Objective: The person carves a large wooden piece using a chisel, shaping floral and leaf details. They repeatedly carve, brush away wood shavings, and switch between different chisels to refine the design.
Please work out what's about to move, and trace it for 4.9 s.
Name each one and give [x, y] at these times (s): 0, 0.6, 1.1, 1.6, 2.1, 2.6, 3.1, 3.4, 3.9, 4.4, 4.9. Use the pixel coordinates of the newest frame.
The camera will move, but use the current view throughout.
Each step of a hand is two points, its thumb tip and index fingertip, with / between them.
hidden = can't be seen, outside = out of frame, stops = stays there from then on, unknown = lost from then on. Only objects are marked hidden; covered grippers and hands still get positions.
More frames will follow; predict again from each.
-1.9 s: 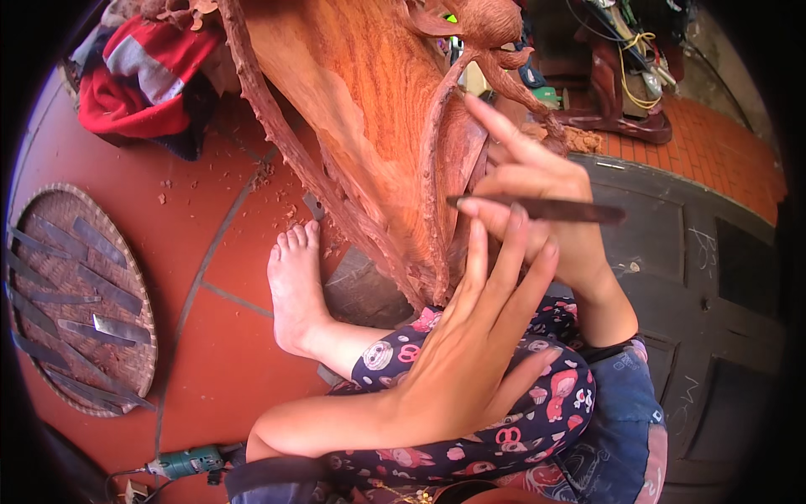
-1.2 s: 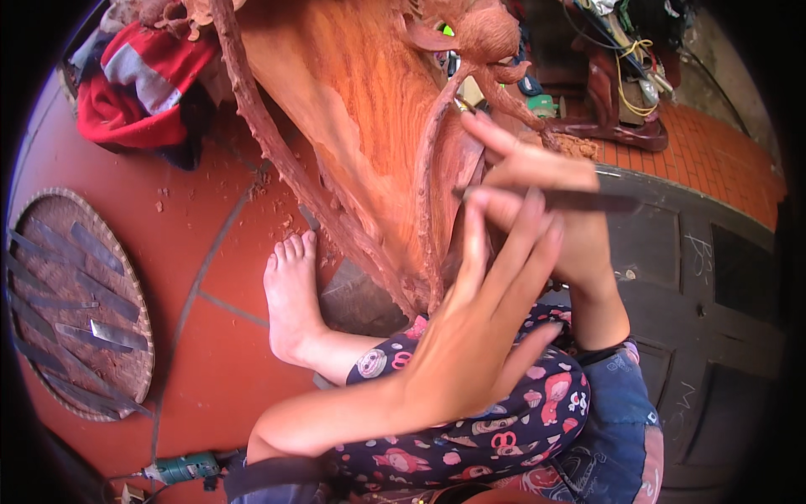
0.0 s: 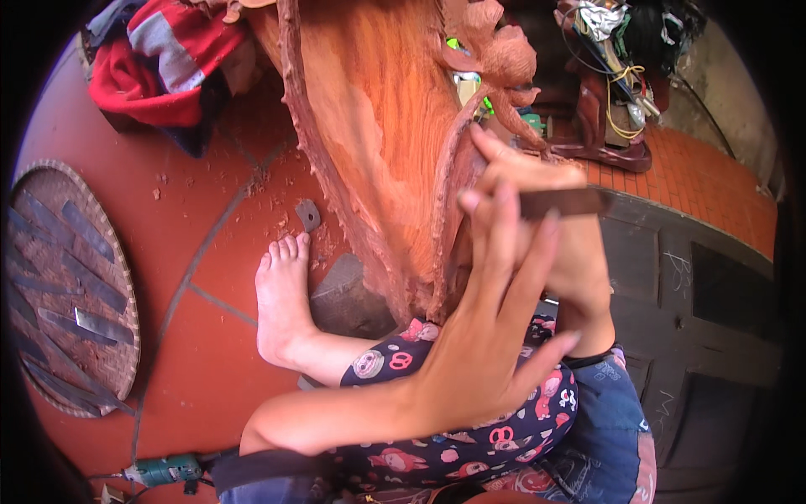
flat dark metal scraper blade: [539, 204] [552, 157] [552, 157] [535, 168] [552, 145] [623, 171] [553, 177] [553, 160] [564, 122] [548, 154] [562, 125]
left hand: [566, 328]/[557, 204] [575, 296]/[562, 165] [569, 306]/[554, 177] [563, 318]/[537, 186] [581, 312]/[552, 172] [580, 354]/[597, 228] [565, 324]/[567, 204] [575, 301]/[553, 170] [595, 275]/[557, 134] [584, 302]/[547, 166] [593, 267]/[551, 128]
right hand: [471, 206]/[468, 174] [478, 156]/[487, 152] [474, 182]/[482, 158] [468, 180]/[487, 165] [475, 169]/[497, 153] [561, 160]/[571, 142] [493, 173]/[492, 162] [492, 164]/[500, 147] [511, 128]/[513, 122] [495, 155]/[502, 140] [503, 140]/[503, 128]

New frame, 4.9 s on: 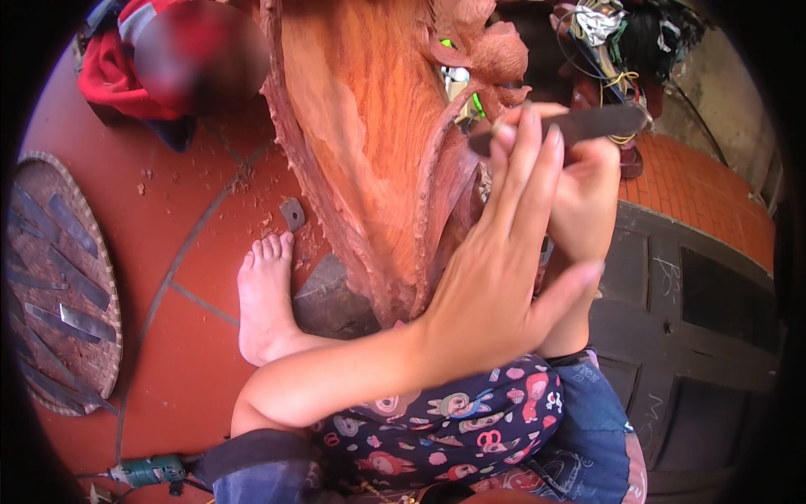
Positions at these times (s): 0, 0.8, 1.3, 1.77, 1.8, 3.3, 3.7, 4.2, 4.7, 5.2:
flat dark metal scraper blade: [558, 129] [549, 124] [545, 154] [571, 135] [566, 131] [562, 134] [561, 139] [559, 133] [554, 155] [557, 149]
left hand: [584, 274]/[546, 131] [596, 304]/[534, 138] [582, 321]/[535, 170] [586, 298]/[553, 145] [590, 288]/[553, 135] [572, 283]/[547, 138] [576, 280]/[545, 128] [579, 285]/[541, 126] [573, 312]/[533, 154] [577, 293]/[533, 136]
right hand: [497, 142]/[497, 131] [499, 129]/[501, 124] [495, 155]/[499, 140] [503, 145]/[505, 132] [503, 139]/[504, 126] [507, 133]/[506, 119] [514, 128]/[510, 113] [510, 131]/[507, 115] [512, 142]/[507, 123] [508, 138]/[506, 122]

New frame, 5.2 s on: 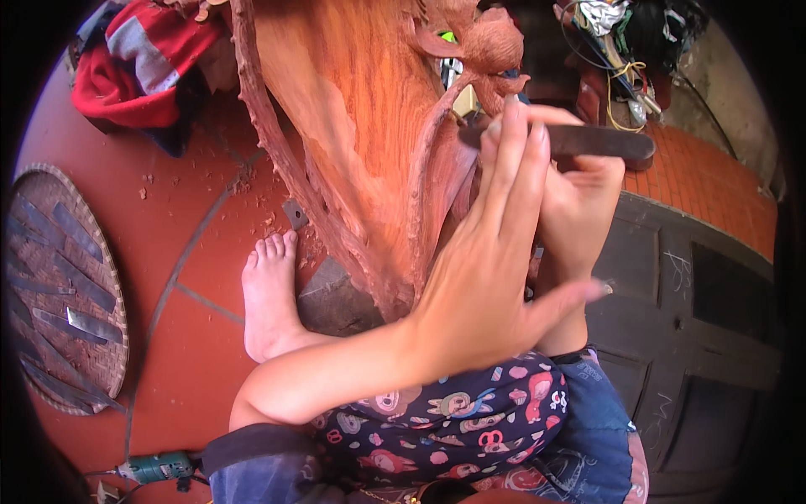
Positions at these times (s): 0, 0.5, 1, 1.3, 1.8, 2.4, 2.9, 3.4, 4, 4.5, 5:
flat dark metal scraper blade: [557, 140] [561, 133] [565, 131] [565, 134] [631, 179] [646, 236] [648, 231] [606, 181] [587, 193] [557, 186] [548, 153]
left hand: [581, 290]/[530, 127] [589, 289]/[537, 121] [593, 287]/[538, 118] [592, 284]/[539, 114] [503, 360]/[528, 298] [465, 277]/[450, 175] [418, 353]/[420, 341] [499, 341]/[479, 270] [521, 398]/[546, 299] [531, 347]/[558, 231] [548, 313]/[540, 183]
right hand: [506, 130]/[503, 113] [518, 124]/[512, 108] [516, 127]/[510, 109] [519, 128]/[512, 108] [586, 158]/[605, 137] [614, 210]/[636, 195] [629, 214]/[641, 196] [570, 168]/[579, 149] [532, 177]/[525, 148] [474, 185]/[477, 169] [467, 164]/[472, 144]

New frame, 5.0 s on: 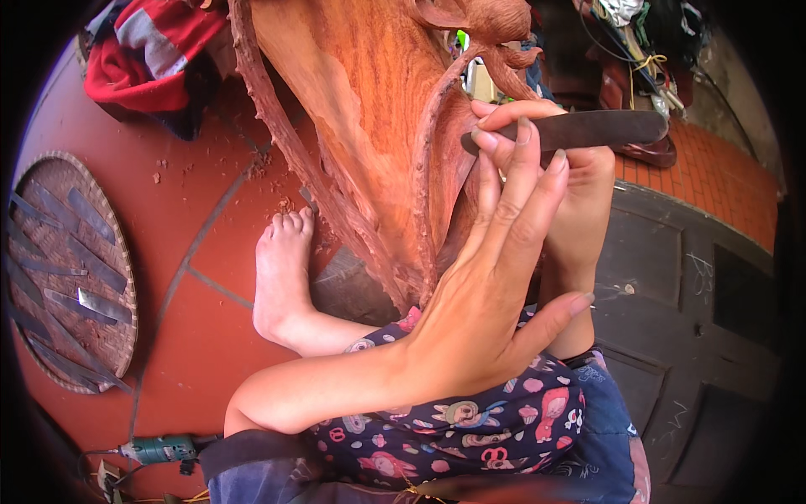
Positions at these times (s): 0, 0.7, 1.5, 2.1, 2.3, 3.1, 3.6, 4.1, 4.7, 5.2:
flat dark metal scraper blade: [564, 131] [557, 119] [566, 101] [570, 109] [548, 127] [669, 117] [598, 107] [540, 146] [547, 133] [563, 106]
left hand: [566, 306]/[556, 161] [569, 301]/[542, 144] [585, 299]/[547, 139] [581, 287]/[550, 130] [570, 302]/[541, 149] [517, 373]/[536, 311] [563, 325]/[623, 229] [555, 290]/[574, 162] [579, 281]/[556, 131] [569, 271]/[560, 122]
right hand: [481, 144]/[485, 123] [476, 146]/[476, 139] [496, 121]/[496, 113] [485, 130]/[486, 116] [475, 147]/[474, 129] [686, 103]/[625, 47] [556, 108]/[553, 82] [492, 152]/[487, 136] [498, 135]/[501, 117] [514, 122]/[504, 108]

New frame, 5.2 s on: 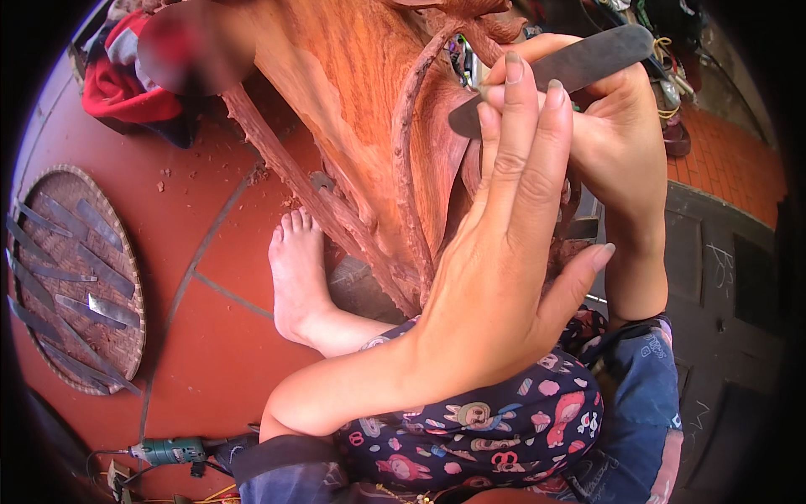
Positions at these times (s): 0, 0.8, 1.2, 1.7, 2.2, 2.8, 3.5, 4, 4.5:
flat dark metal scraper blade: [552, 77] [539, 113] [547, 81] [534, 124] [557, 68] [560, 83] [543, 104] [558, 59] [546, 70]
left hand: [578, 261]/[547, 90] [571, 264]/[545, 106] [576, 244]/[538, 84] [565, 264]/[523, 107] [570, 230]/[543, 73] [556, 232]/[540, 75] [547, 239]/[533, 84] [555, 229]/[534, 72] [558, 231]/[530, 72]
right hand: [502, 101]/[490, 88] [486, 123]/[481, 107] [493, 110]/[480, 80] [490, 118]/[483, 94] [504, 83]/[495, 65] [509, 84]/[493, 64] [503, 93]/[483, 69] [511, 61]/[490, 50] [507, 82]/[491, 62]

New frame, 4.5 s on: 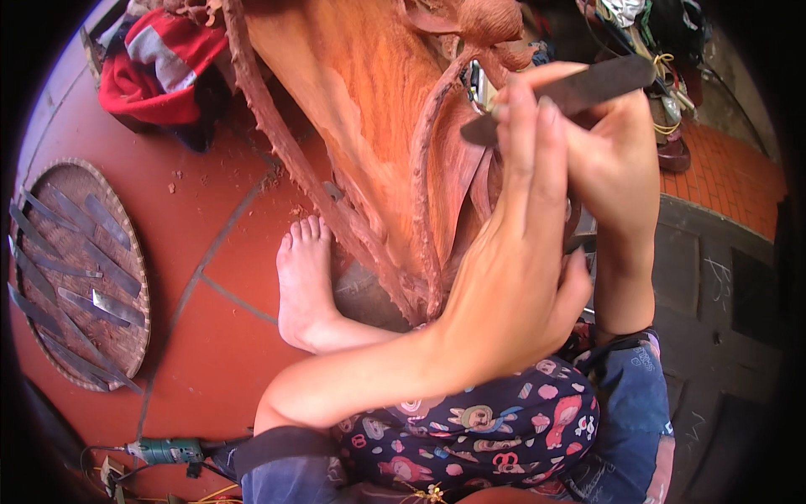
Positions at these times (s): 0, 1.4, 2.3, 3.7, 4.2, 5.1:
flat dark metal scraper blade: [558, 98] [569, 110] [569, 102] [649, 166] [644, 138] [631, 164]
left hand: [562, 248]/[544, 102] [571, 248]/[551, 98] [562, 235]/[550, 88] [471, 207]/[449, 131] [437, 205]/[435, 134] [277, 304]/[272, 298]
right hand: [521, 108]/[506, 87] [529, 98]/[512, 88] [529, 99]/[514, 87] [611, 156]/[619, 134] [609, 136]/[618, 109] [623, 170]/[613, 153]

